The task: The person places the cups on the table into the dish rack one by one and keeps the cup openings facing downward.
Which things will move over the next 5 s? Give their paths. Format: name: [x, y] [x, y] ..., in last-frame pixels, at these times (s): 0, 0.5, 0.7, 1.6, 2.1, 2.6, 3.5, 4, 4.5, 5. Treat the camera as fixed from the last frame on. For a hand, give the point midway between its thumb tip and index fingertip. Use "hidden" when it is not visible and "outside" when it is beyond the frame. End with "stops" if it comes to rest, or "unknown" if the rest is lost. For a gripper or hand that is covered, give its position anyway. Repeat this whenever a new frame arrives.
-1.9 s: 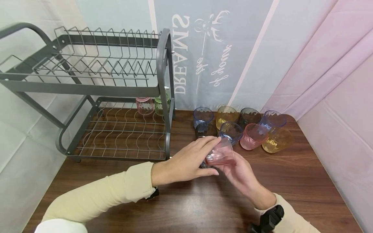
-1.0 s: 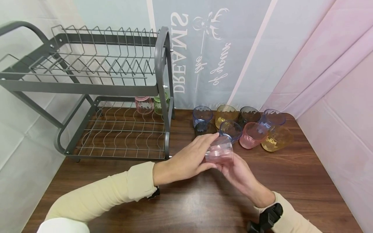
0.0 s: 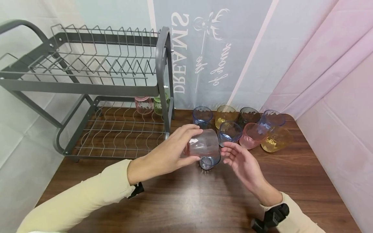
pale pink translucent cup: [203, 144] [191, 147] [184, 148] [138, 142] [124, 125] [116, 113] [122, 105] [125, 104] stops
left hand: [204, 146] [191, 148] [185, 149] [141, 142] [125, 123] [116, 110] [124, 97] [126, 96] stops
right hand: [233, 145] [233, 145] [231, 145] [222, 149] [218, 151] [215, 154] [215, 154] [215, 154] [214, 155] [212, 155]

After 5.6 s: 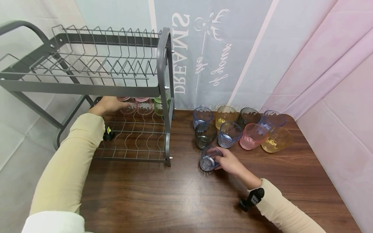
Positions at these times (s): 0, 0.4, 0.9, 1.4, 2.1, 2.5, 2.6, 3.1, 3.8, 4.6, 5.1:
left hand: [130, 97] [122, 90] [116, 97] [117, 117] [145, 143] [172, 150] [179, 150] [204, 154] [214, 156] [213, 155] [212, 159]

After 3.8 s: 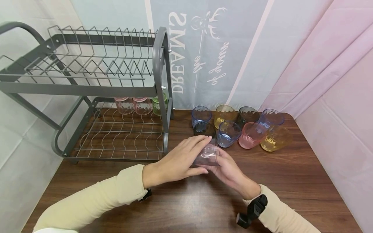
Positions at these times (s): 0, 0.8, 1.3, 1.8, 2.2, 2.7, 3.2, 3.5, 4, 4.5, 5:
gray-blue translucent cup: [206, 155] [204, 154] [205, 156] [206, 157] [204, 156] [194, 155] [181, 156] [169, 155] [144, 145] [123, 129] [107, 115]
left hand: [213, 155] [211, 154] [210, 159] [212, 159] [206, 157] [199, 159] [188, 157] [174, 155] [147, 146] [127, 127] [110, 111]

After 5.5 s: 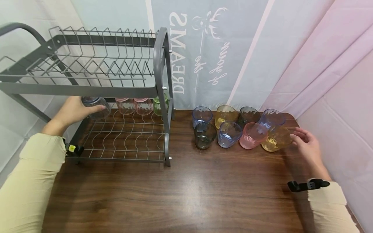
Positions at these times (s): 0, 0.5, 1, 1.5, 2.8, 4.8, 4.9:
gray-blue translucent cup: [97, 106] [103, 106] [105, 106] [107, 106] stops
amber translucent cup: [276, 139] [276, 139] [276, 139] [276, 139] [277, 139] [285, 144] [287, 144]
left hand: [101, 96] [103, 95] [103, 94] [106, 95] [111, 95] [118, 131] [119, 134]
right hand: [299, 132] [292, 132] [290, 132] [289, 132] [288, 135] [298, 140] [301, 139]

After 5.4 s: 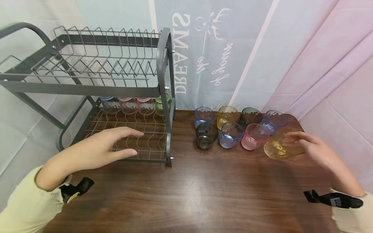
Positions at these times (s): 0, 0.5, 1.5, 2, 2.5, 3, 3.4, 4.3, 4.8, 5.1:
amber translucent cup: [283, 145] [265, 146] [222, 153] [213, 156] [212, 155] [209, 156] [209, 155] [198, 148] [195, 148] [194, 149]
left hand: [141, 144] [169, 149] [212, 152] [215, 158] [213, 156] [209, 159] [209, 158] [201, 146] [198, 145] [195, 148]
right hand: [296, 138] [274, 138] [231, 148] [220, 154] [218, 153] [216, 157] [214, 160] [223, 152] [238, 142] [252, 131]

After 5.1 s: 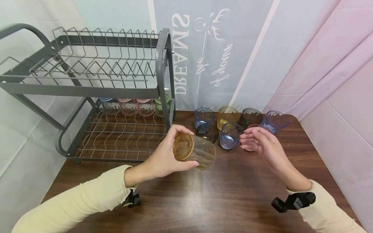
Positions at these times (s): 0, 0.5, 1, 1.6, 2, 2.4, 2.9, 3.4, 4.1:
amber translucent cup: [194, 150] [184, 149] [158, 151] [136, 129] [138, 121] [146, 119] [155, 118] [158, 118] [158, 118]
left hand: [196, 150] [191, 148] [161, 148] [137, 124] [139, 115] [149, 113] [159, 113] [162, 113] [163, 114]
right hand: [253, 132] [268, 125] [274, 125] [274, 131] [273, 131] [271, 132] [270, 133] stops

